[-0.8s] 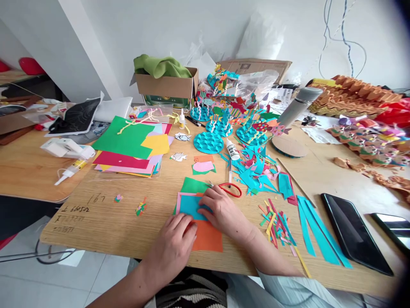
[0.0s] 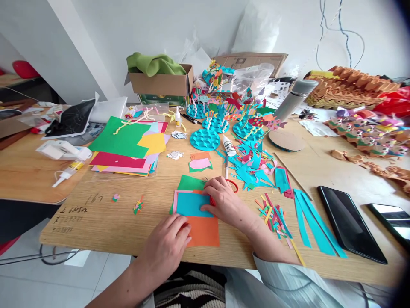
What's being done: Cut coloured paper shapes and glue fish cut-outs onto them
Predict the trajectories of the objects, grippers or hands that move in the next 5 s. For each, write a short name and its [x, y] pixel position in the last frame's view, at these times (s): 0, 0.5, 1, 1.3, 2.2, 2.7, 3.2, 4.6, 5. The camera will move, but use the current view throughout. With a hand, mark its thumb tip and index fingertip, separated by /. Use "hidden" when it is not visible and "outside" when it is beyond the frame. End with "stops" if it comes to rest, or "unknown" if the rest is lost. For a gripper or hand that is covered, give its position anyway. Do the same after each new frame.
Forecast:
blue paper rectangle: [194, 205] [191, 195] [186, 211] [187, 216] stops
white paper fish cut-out: [179, 135] [179, 135] [179, 135] [179, 135] [179, 136] [180, 136] [181, 136] [192, 202] [191, 202]
left hand: [188, 235]/[192, 231] [182, 231]/[189, 228] [177, 203]/[174, 194] [180, 204]/[182, 193] [178, 137]/[176, 133] unknown
right hand: [202, 205]/[204, 198] [205, 195]/[207, 193] [193, 221]/[198, 203] [195, 224]/[197, 197] [217, 174]/[214, 169] [219, 176]/[214, 171] [217, 177]/[212, 173] [202, 194]/[197, 194] [198, 198]/[191, 198]

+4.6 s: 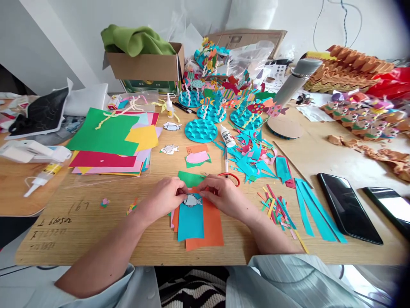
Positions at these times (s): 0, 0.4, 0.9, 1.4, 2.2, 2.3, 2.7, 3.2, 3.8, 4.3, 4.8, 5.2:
left hand: [184, 195]/[188, 197] [178, 190]/[184, 193] [182, 224]/[189, 229] [178, 231]/[187, 229] [178, 231]/[185, 230] [178, 231]/[184, 230] [185, 205]/[192, 208] [183, 208]/[192, 212] [178, 214]/[194, 206] [183, 222]/[193, 210] [183, 227]/[193, 218] [185, 225]/[193, 218]
right hand: [202, 192]/[197, 192] [199, 196]/[190, 197] [198, 199]/[187, 193] [191, 207]/[189, 197] [190, 205]/[188, 197] [190, 206]/[188, 196] [191, 204]/[190, 198] [207, 182]/[202, 180] [202, 194]/[193, 198] [194, 202]/[192, 201] stops

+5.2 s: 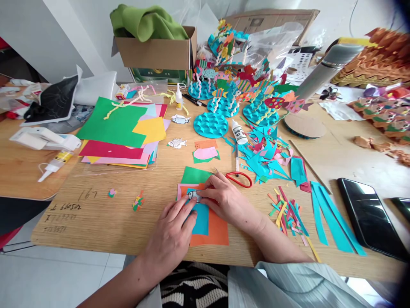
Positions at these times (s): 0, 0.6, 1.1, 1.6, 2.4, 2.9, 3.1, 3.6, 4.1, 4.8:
white pen with black tip: [236, 158] [236, 158] [236, 158] [236, 158] [236, 158] [236, 158] [238, 157] [244, 152] [217, 174] [208, 176]
left hand: [190, 221]/[198, 215] [198, 219]/[203, 209] [198, 221]/[202, 207] [198, 222]/[202, 208] [200, 220]/[203, 206] [203, 222]/[203, 211] [202, 222]/[202, 214] stops
right hand: [200, 199]/[198, 199] [212, 186]/[204, 186] [201, 199]/[196, 194] [201, 198]/[197, 197] [202, 199]/[197, 197] [236, 155]/[237, 148] [238, 155]/[233, 145] [244, 148]/[243, 138] [207, 173]/[201, 175] [196, 180]/[197, 189]

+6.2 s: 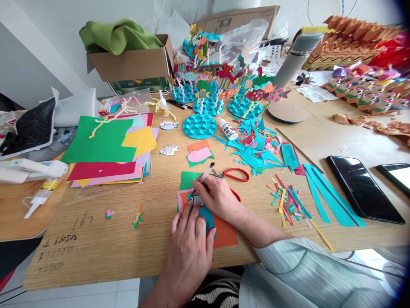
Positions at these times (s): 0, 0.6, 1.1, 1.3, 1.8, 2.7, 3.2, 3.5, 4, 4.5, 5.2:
white pen with black tip: [204, 176] [206, 174] [203, 174] [203, 173] [204, 173] [206, 173] [207, 174] [211, 180] [219, 184] stops
left hand: [209, 227]/[206, 220] [211, 225]/[207, 212] [208, 219]/[207, 204] [208, 218]/[206, 204] [209, 218]/[206, 202] stops
right hand: [195, 183]/[197, 192] [198, 181]/[202, 190] [197, 181]/[201, 190] [197, 181]/[201, 190] [199, 179]/[202, 188] [201, 178]/[204, 187] [202, 180]/[205, 189] [206, 189]/[205, 194] [210, 188]/[207, 193] [211, 190]/[208, 194] [211, 191]/[209, 197]

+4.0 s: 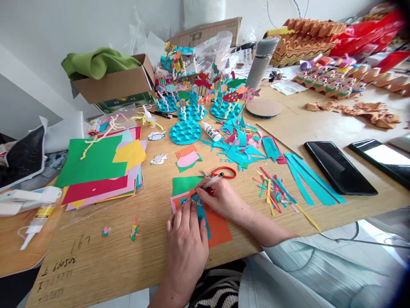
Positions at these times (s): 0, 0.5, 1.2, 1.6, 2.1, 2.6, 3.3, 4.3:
right hand: [199, 190]/[197, 195] [200, 192]/[198, 196] [201, 193]/[199, 199] [201, 193]/[199, 198] [201, 193]/[200, 198] [203, 192]/[203, 199] [204, 195]/[206, 201] [204, 191]/[206, 198]

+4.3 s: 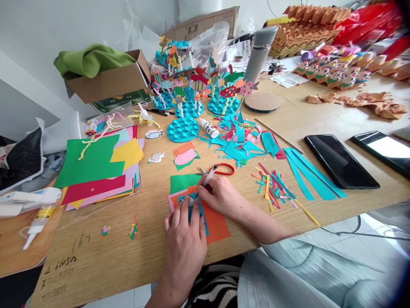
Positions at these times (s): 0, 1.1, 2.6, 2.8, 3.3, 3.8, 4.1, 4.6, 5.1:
white pen with black tip: [207, 181] [209, 178] [218, 210] [218, 212] [218, 214] [220, 208] [221, 202] stops
right hand: [202, 188]/[203, 195] [205, 186]/[205, 192] [207, 206]/[201, 204] [206, 207]/[200, 205] [206, 210]/[199, 208] [207, 206]/[202, 206] [208, 201]/[204, 204] [207, 201]/[204, 204] [210, 201]/[207, 206]

